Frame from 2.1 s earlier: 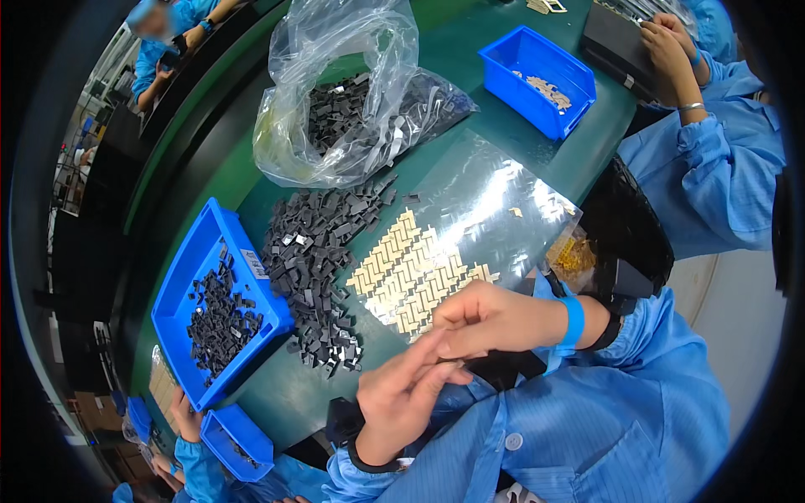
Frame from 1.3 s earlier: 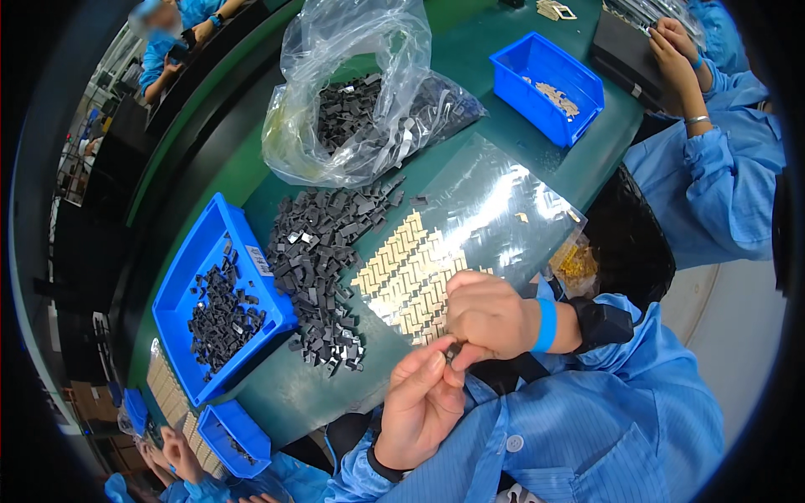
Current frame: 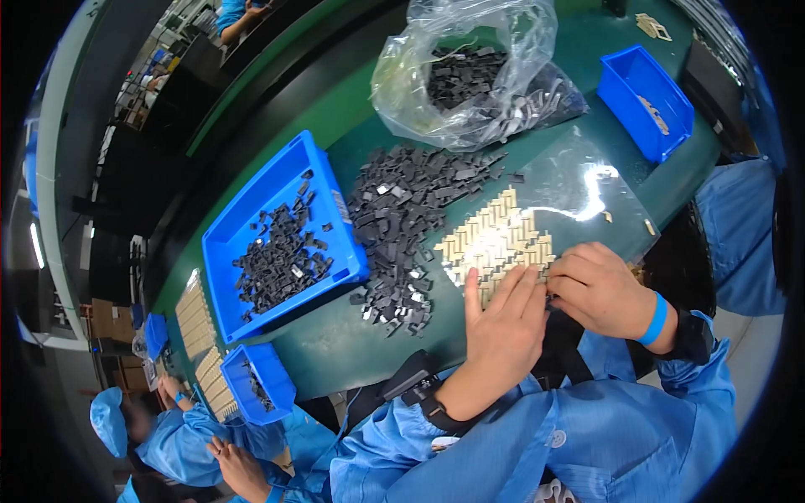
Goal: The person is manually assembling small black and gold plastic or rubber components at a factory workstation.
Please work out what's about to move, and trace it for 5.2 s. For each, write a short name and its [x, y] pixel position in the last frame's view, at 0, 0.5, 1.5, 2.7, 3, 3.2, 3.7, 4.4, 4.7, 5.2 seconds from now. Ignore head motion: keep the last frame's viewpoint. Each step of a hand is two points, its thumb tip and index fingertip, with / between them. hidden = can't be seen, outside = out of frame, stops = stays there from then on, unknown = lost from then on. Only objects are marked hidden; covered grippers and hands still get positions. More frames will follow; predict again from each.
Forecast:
small gold and black sticker: hidden hidden [533, 336] [523, 323] [534, 315] [532, 317] [524, 322] [521, 313] [502, 314] [537, 336]
left hand: [545, 321]/[544, 289] [530, 318]/[531, 290] [521, 362]/[539, 364] [517, 337]/[530, 342] [525, 331]/[541, 334] [524, 335]/[534, 322] [512, 336]/[513, 316] [511, 330]/[518, 318] [498, 331]/[503, 316] [497, 362]/[526, 364]
right hand: [560, 306]/[554, 291] [550, 307]/[550, 294] [559, 361]/[559, 345] [612, 246]/[616, 237] [555, 332]/[557, 311] [551, 331]/[549, 319] [536, 332]/[537, 323] [528, 330]/[523, 323] [580, 285]/[579, 280] [556, 327]/[554, 316]

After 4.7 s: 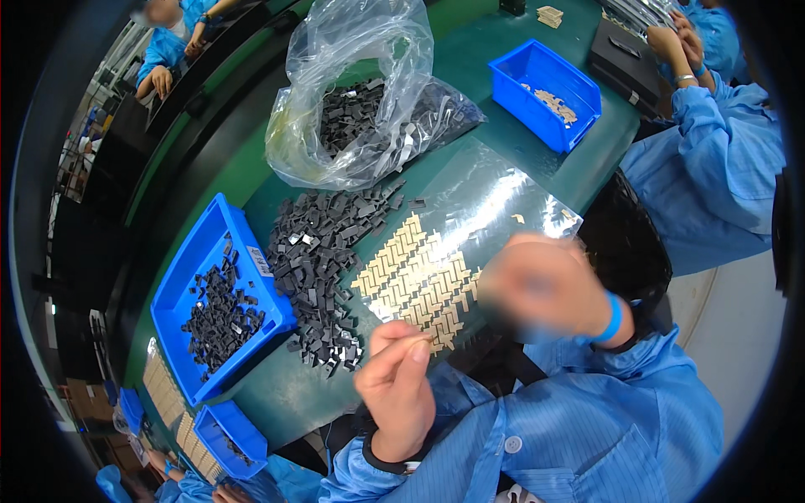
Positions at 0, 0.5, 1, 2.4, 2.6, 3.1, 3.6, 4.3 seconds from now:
small gold and black sticker: [431, 337] [466, 353] [467, 301] [447, 328] [448, 327] [444, 329] [440, 329] [445, 334]
left hand: [430, 354]/[433, 338] [440, 381]/[466, 380] [409, 342]/[400, 323] [437, 359]/[433, 319] [448, 372]/[435, 333] [434, 361]/[428, 329] [439, 361]/[430, 332] [444, 363]/[432, 336]
right hand: [506, 294]/[504, 290] [484, 341]/[482, 331] [475, 309]/[479, 301] [449, 349]/[450, 317] [446, 358]/[450, 317] [458, 343]/[457, 333] [454, 345]/[460, 339] [453, 347]/[464, 340]

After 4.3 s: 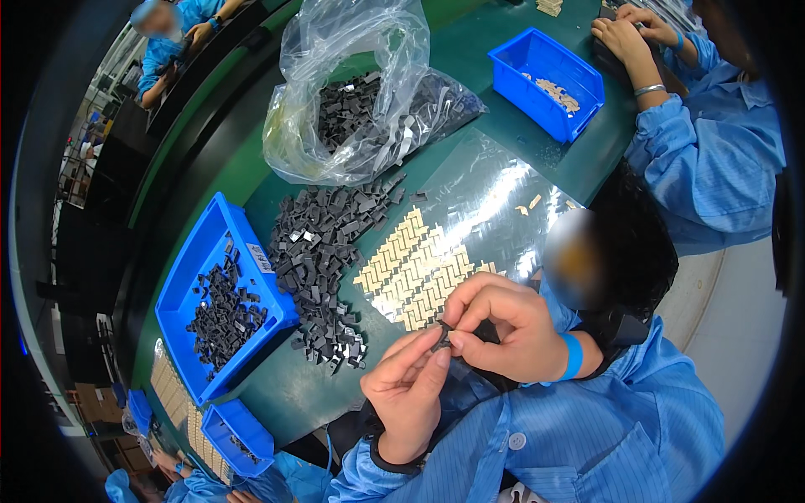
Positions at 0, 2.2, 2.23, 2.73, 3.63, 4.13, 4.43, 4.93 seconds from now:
left hand: [445, 359]/[433, 332] [271, 338]/[239, 315] [327, 343]/[293, 309] [486, 320]/[474, 277] [485, 316]/[473, 278] [487, 318]/[471, 281] [496, 328]/[468, 285] [461, 372]/[479, 360]
right hand: [453, 343]/[464, 336] [516, 296]/[515, 281] [513, 301]/[508, 283] [500, 308]/[492, 289] [502, 306]/[489, 290] [498, 296]/[494, 286] [502, 279]/[500, 271] [500, 370]/[492, 362]

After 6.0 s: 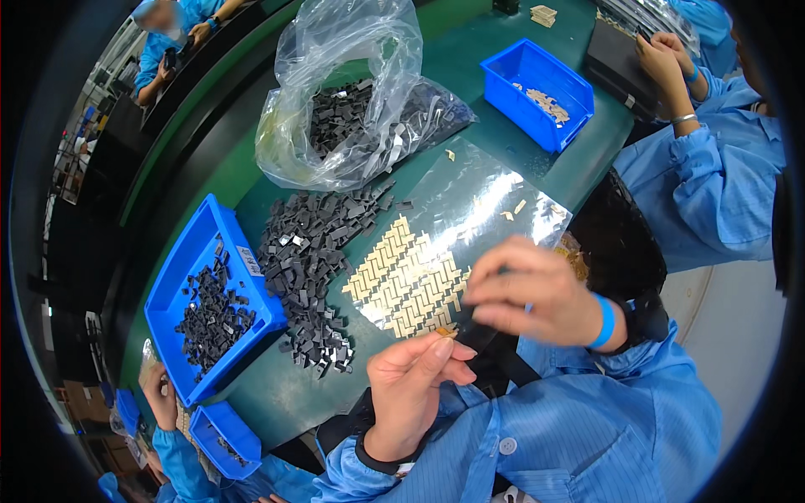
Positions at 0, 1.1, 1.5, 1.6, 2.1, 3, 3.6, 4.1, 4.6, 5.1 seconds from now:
small black plastic part: [405, 204] [405, 204] [405, 204] [405, 204] [405, 204] hidden hidden [433, 342] stops
small gold and black sticker: [447, 332] [439, 334] [444, 334] [416, 338] [442, 362] [488, 230] [507, 231] [448, 334] [438, 335] [437, 327]
left hand: [439, 349]/[456, 341] [434, 352]/[440, 339] [430, 344]/[446, 333] [408, 353]/[419, 340] [426, 378]/[437, 379] [413, 219]/[406, 208] [405, 222]/[410, 206] [414, 350]/[424, 326] [423, 360]/[425, 330] [430, 363]/[428, 330]
right hand: [487, 309]/[483, 294] [452, 350]/[449, 340] [466, 340]/[465, 337] [494, 297]/[499, 295] [466, 329]/[463, 321] [502, 242]/[504, 241] [520, 244]/[520, 245] [460, 349]/[460, 341] [453, 349]/[453, 344] [450, 341]/[448, 337]

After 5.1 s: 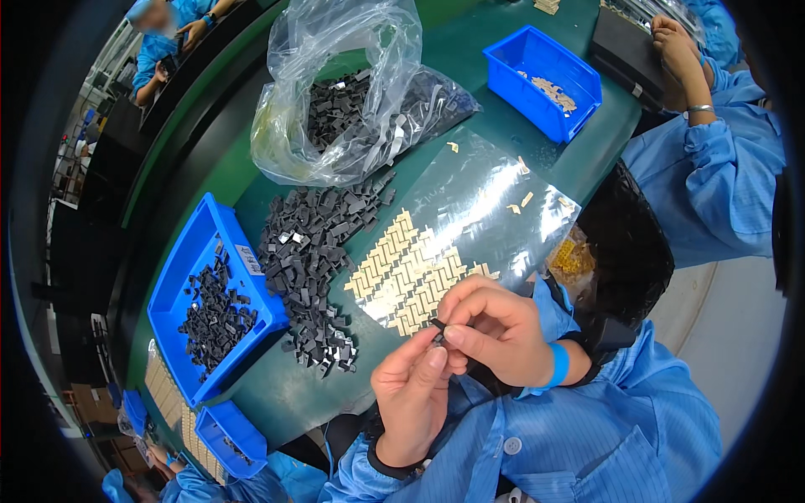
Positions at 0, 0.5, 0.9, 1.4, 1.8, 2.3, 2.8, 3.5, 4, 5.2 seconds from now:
small black plastic part: [439, 338] [439, 338] [438, 342] [440, 345] [442, 345] [441, 343] [434, 345] [441, 353] [454, 355] hidden
left hand: [433, 363]/[430, 330] [433, 359]/[429, 331] [440, 362]/[430, 336] [443, 363]/[431, 339] [444, 366]/[432, 341] [435, 362]/[430, 341] [434, 365]/[425, 336] [448, 364]/[431, 323] [432, 369]/[442, 346] [496, 307]/[475, 267]
right hand: [453, 341]/[451, 336] [455, 344]/[459, 340] [450, 348]/[461, 340] [450, 354]/[465, 345] [451, 354]/[468, 348] [452, 356]/[468, 348] [450, 354]/[457, 337] [441, 362]/[455, 352] [457, 375]/[466, 344] [502, 296]/[492, 273]

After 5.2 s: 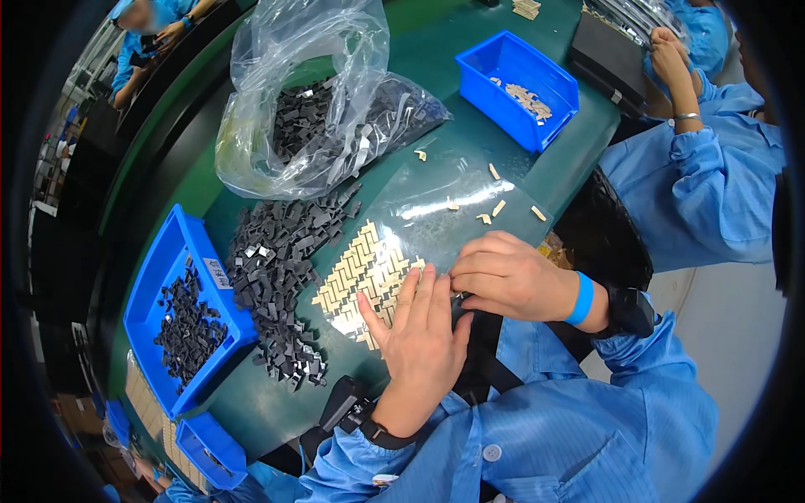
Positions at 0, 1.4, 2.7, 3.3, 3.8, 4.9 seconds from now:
small gold and black sticker: hidden [458, 355] [453, 358] [409, 334] [412, 352] [398, 363]
left hand: [467, 321]/[444, 282] [434, 358]/[456, 363] [448, 371]/[450, 357] [409, 358]/[430, 349] [410, 368]/[411, 349] [378, 375]/[391, 365]
right hand: [472, 312]/[461, 289] [479, 363]/[465, 363] [457, 362]/[457, 356] [453, 318]/[445, 308] [425, 365]/[419, 357] [425, 360]/[422, 356]

